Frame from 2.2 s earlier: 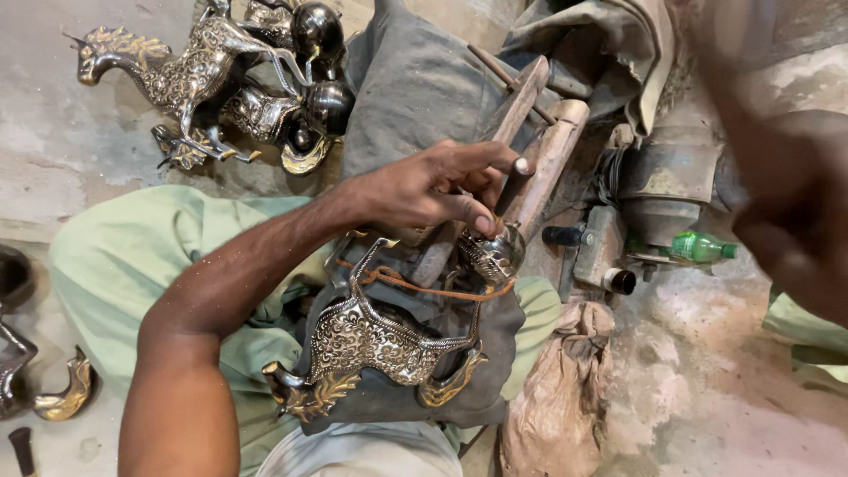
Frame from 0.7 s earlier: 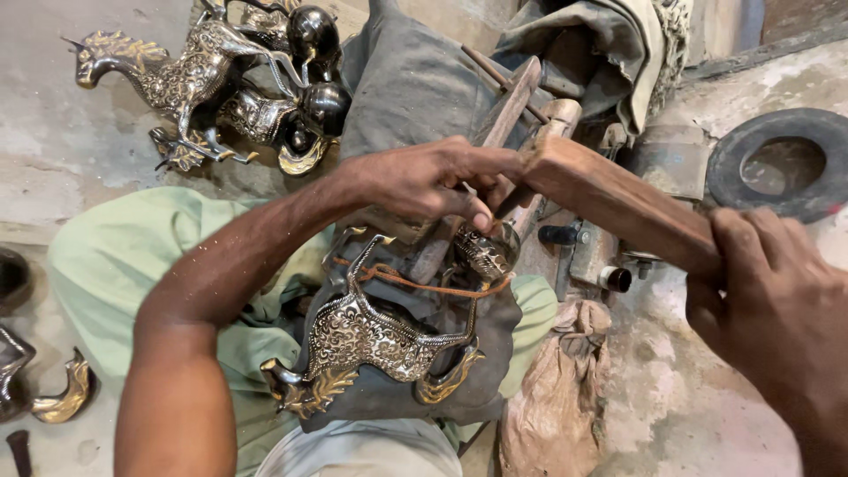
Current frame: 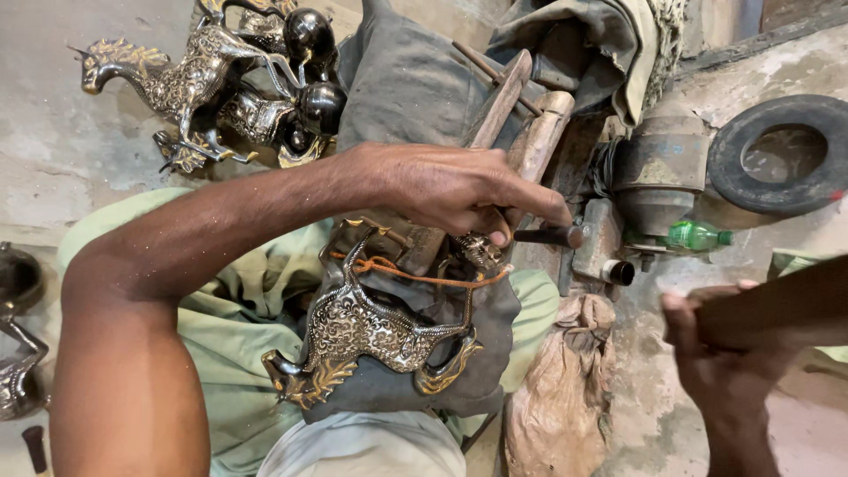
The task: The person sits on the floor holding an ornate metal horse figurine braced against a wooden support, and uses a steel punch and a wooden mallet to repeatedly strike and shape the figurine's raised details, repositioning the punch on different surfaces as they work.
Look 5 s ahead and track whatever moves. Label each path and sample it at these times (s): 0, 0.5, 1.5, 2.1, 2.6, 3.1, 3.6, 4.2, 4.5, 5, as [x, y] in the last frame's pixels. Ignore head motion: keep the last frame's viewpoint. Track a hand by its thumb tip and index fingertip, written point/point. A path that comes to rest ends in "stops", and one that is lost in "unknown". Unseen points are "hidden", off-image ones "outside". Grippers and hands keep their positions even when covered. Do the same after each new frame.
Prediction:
dark steel punch: [546, 236] [529, 191] [534, 208] [541, 215] [540, 222] [570, 262] [553, 247] [550, 240] [552, 245] [548, 250]
wooden stick mallet: [782, 311] [796, 211] [758, 207] [769, 239] [649, 267] [646, 303] [650, 304] [636, 284] [744, 326] [625, 301]
left hand: [512, 247]/[580, 238] [511, 230]/[558, 164] [506, 238]/[559, 195] [508, 244]/[563, 206] [509, 244]/[571, 215] [512, 257]/[596, 251] [511, 240]/[585, 238] [500, 241]/[572, 221] [507, 247]/[577, 225] [508, 254]/[582, 240]
right hand: [664, 306]/[699, 315] [698, 279]/[738, 225] [686, 286]/[740, 235] [673, 310]/[725, 283] [654, 326]/[710, 295] [598, 338]/[644, 332] [604, 339]/[654, 322] [626, 331]/[669, 320] [630, 337]/[655, 333] [617, 341]/[660, 332]

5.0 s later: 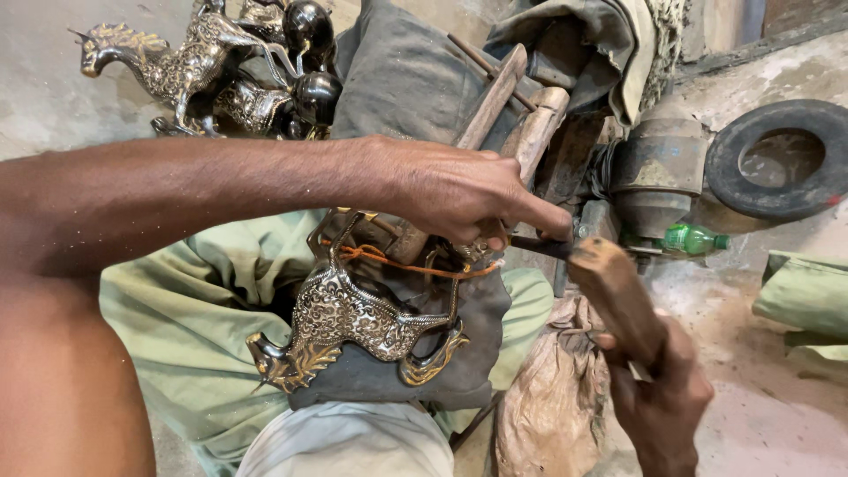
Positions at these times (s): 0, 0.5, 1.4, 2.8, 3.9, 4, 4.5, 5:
dark steel punch: [541, 246] [542, 253] [545, 253] [516, 228] [524, 242] stops
wooden stick mallet: [619, 302] [679, 327] [623, 312] [560, 280] [592, 300] [581, 296] stops
left hand: [500, 250]/[574, 236] [500, 248]/[569, 242] [501, 251]/[569, 246] [475, 225]/[532, 216] [482, 236]/[540, 229] [482, 236]/[541, 234] [484, 232]/[541, 231] [483, 227]/[541, 237]
right hand: [610, 342]/[653, 334] [604, 340]/[638, 337] [564, 339]/[605, 326] [545, 318]/[580, 309] [534, 332]/[580, 312] [524, 333]/[569, 313] [539, 334]/[586, 314] [526, 331]/[570, 310]

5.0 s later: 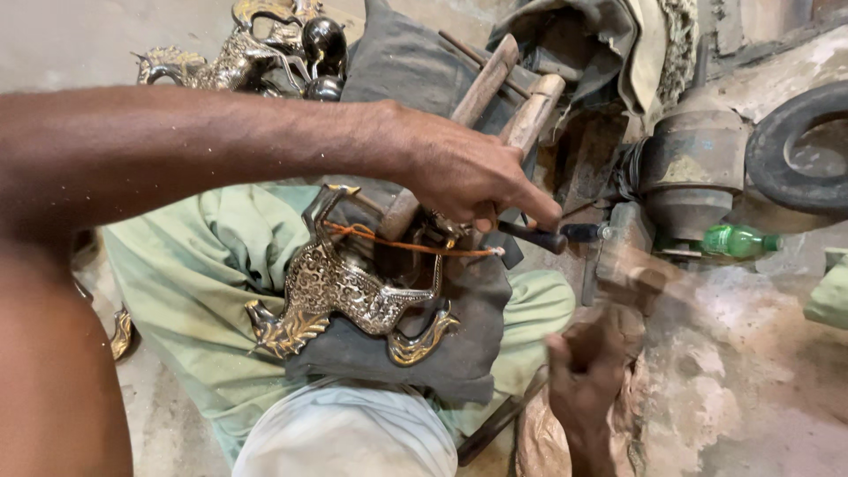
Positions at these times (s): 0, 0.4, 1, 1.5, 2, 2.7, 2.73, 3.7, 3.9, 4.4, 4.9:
dark steel punch: [530, 235] [519, 231] [487, 208] [505, 212] [509, 222] [510, 226] [510, 225] [513, 214] [495, 219] [479, 212] [482, 206]
wooden stick mallet: [612, 307] [543, 288] [534, 282] [613, 275] [616, 293] [557, 266] [572, 272] [559, 291] [511, 329] [507, 331] [519, 323]
left hand: [488, 221]/[549, 230] [476, 220]/[527, 222] [461, 202]/[505, 206] [452, 198]/[514, 203] [460, 206]/[514, 208] [470, 216]/[513, 212] [471, 216]/[513, 212] [472, 218]/[523, 208] [454, 213]/[506, 211] [437, 199]/[493, 205] [434, 207]/[482, 195]
right hand: [549, 339]/[598, 317] [501, 324]/[537, 309] [492, 311]/[529, 297] [544, 269]/[563, 271] [533, 278]/[551, 284] [527, 290]/[551, 297] [527, 290]/[551, 296] [493, 330]/[514, 304] [469, 368]/[479, 324] [455, 368]/[446, 336] [480, 368]/[473, 335]

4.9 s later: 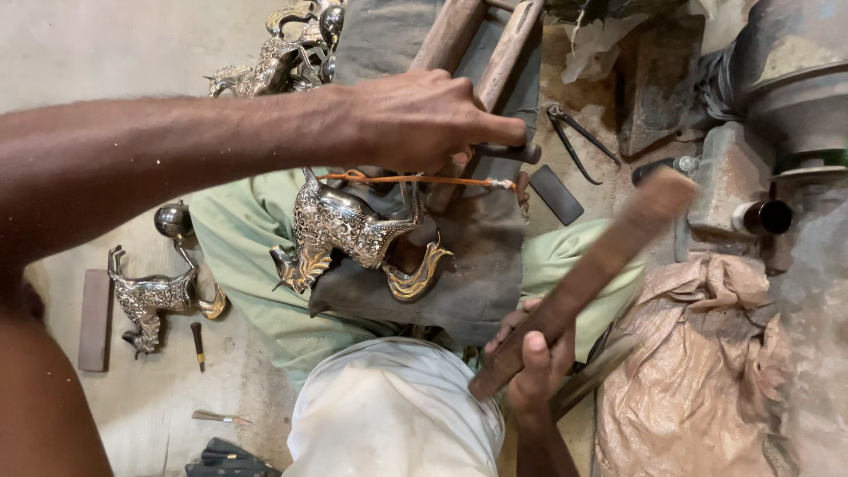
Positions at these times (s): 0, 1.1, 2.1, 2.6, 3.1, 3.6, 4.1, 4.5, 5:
ornate metal horse figurine: [350, 228] [350, 228] [350, 228] [350, 228] [375, 233] [379, 242] [380, 247] [371, 266] [374, 198]
dark steel punch: [509, 151] [511, 158] [515, 160] [395, 214] [312, 251] [329, 257] [353, 326] [343, 320] [310, 210]
wooden stick mallet: [583, 284] [539, 282] [529, 288] [572, 275] [498, 272] [550, 269] [586, 263] [609, 210] outside
left hand: [459, 161]/[507, 139] [461, 158]/[516, 148] [475, 151]/[517, 152] [470, 48]/[494, 37] [311, 280]/[319, 250] [321, 302]/[341, 265] [322, 375]/[359, 333] [361, 362]/[359, 312] [366, 250]/[314, 237]
right hand: [537, 332]/[533, 301] [514, 333]/[522, 307] [510, 331]/[516, 304] [504, 318]/[517, 291] [474, 311]/[475, 281] [542, 305]/[523, 272] [589, 312]/[561, 268] [574, 285]/[561, 237] [464, 88]/outside

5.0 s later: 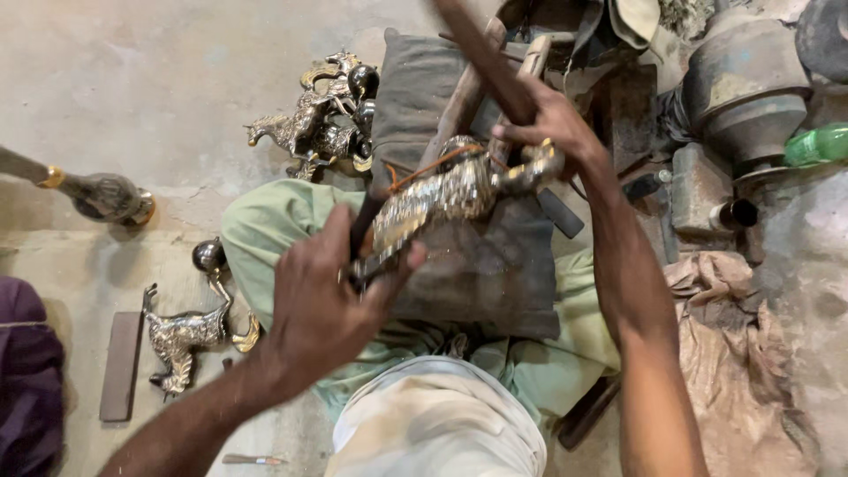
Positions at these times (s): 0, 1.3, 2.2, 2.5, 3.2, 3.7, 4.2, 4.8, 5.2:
ornate metal horse figurine: [440, 199] [434, 363] [412, 388] [414, 383] [403, 364] stops
dark steel punch: [363, 225] [398, 449] [357, 465] [364, 450] [305, 345] [488, 222] [524, 258] stops
wooden stick mallet: [484, 56] [444, 110] [499, 137] [508, 146] [614, 212] [558, 285] [603, 316] [688, 303] [691, 301]
orange cord: [427, 168] [424, 212] [433, 214] [424, 222] [450, 251] stops
left hand: [417, 256]/[364, 252] outside/[410, 410] outside/[343, 450] outside/[353, 428] [312, 371]/[309, 360] [466, 254]/[490, 216] [482, 279]/[529, 246] [485, 277]/[533, 244] [486, 272]/[538, 244]
right hand: [475, 126]/[487, 56] [463, 189]/[464, 137] [485, 186]/[476, 160] [508, 250]/[503, 222] [566, 256]/[577, 243] [564, 361]/[577, 305] [580, 371]/[599, 335] [602, 345]/[623, 326] [605, 343]/[624, 331]

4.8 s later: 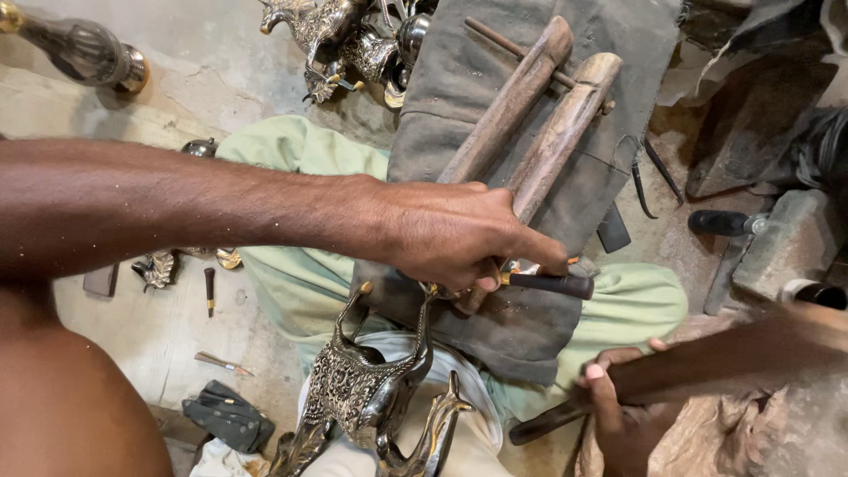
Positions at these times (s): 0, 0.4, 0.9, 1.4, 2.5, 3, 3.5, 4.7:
dark steel punch: [547, 284] [549, 287] [551, 297] [550, 301] [554, 288] [549, 273] [548, 240] [561, 256]
wooden stick mallet: [702, 364] [707, 365] [681, 365] [664, 364] [609, 344] [736, 340] [689, 301] [798, 271]
left hand: [493, 288]/[561, 272] [495, 286]/[567, 277] [501, 289]/[570, 288] [504, 294]/[569, 297] [502, 291]/[568, 281] [495, 282]/[565, 267] [498, 276]/[564, 231] [506, 283]/[582, 245]
right hand: [590, 365]/[621, 357] [594, 365]/[620, 362] [590, 364]/[637, 358] [581, 370]/[618, 365] [580, 367]/[615, 353] [618, 353]/[663, 329] [659, 326]/[709, 313] [698, 299]/[753, 274]

